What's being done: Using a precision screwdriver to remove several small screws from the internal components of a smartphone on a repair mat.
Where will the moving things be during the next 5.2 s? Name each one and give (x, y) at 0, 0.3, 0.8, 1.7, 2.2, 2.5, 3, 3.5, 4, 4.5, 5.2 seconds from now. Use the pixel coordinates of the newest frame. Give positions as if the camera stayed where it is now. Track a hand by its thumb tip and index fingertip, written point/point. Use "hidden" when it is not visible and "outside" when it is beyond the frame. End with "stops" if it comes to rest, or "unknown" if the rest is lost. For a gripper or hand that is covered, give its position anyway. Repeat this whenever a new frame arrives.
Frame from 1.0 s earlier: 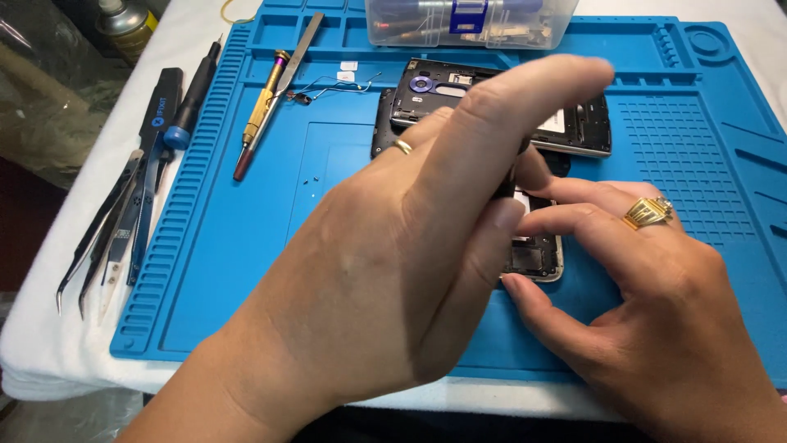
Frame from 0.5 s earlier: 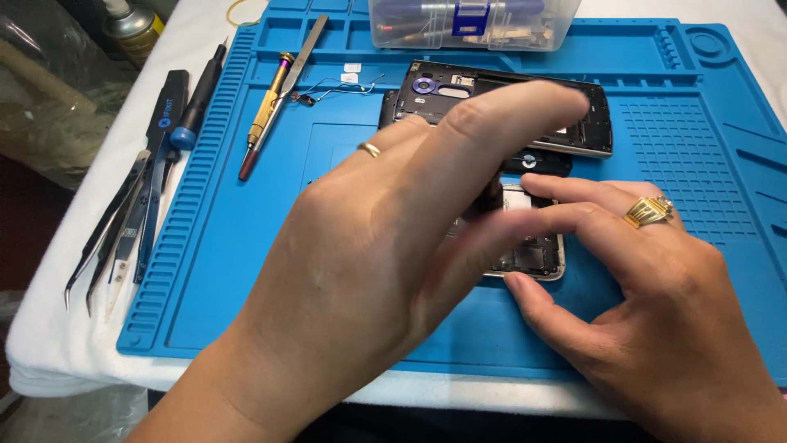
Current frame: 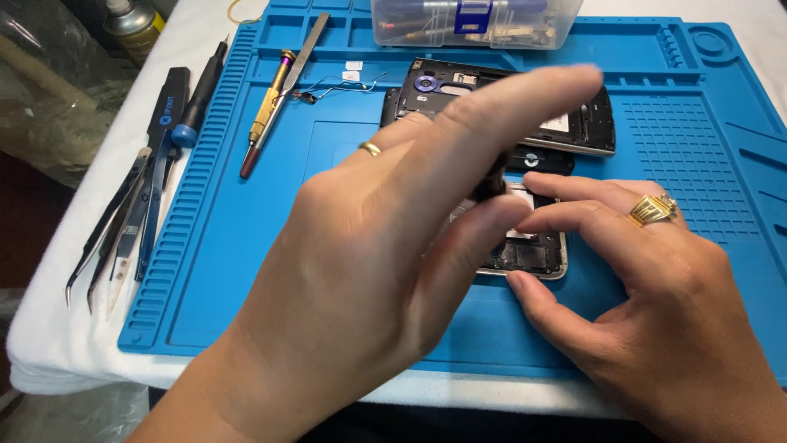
black precision screwdriver: (489, 185) (488, 191) (489, 192) (473, 210) (479, 214) (480, 213) (217, 169) (152, 167) (323, 113) (465, 156) (544, 186)
left hand: (380, 145)/(347, 124) (376, 152)/(343, 132) (373, 152)/(340, 138) (351, 165)/(316, 160) (349, 171)/(317, 169) (348, 167)/(316, 168) (211, 160)/(166, 166) (201, 155)/(148, 146) (386, 133)/(331, 53) (498, 189)/(467, 59) (556, 208)/(560, 84)
right hand: (517, 279)/(521, 227) (516, 281)/(521, 227) (516, 282)/(533, 207) (515, 283)/(533, 212) (512, 278)/(532, 214) (511, 280)/(531, 213) (513, 279)/(529, 219) (513, 285)/(523, 219) (515, 284)/(526, 226) stops

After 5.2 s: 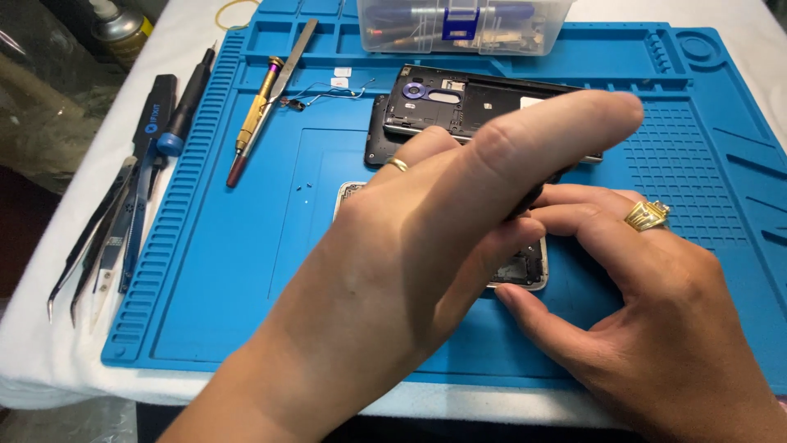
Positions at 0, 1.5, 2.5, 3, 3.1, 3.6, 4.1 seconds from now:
black precision screwdriver: (529, 198) (501, 153) (494, 165) (488, 156) (479, 169) (473, 169) (288, 87)
left hand: (542, 220)/(543, 96) (481, 179)/(476, 63) (434, 169)/(409, 72) (427, 171)/(398, 82) (423, 166)/(393, 78) (401, 183)/(362, 104) (310, 115)/(258, 30)
right hand: (508, 290)/(518, 231) (505, 289)/(515, 234) (504, 291)/(512, 234) (506, 289)/(517, 230) (505, 289)/(518, 230) (507, 293)/(524, 210) (510, 294)/(523, 209)

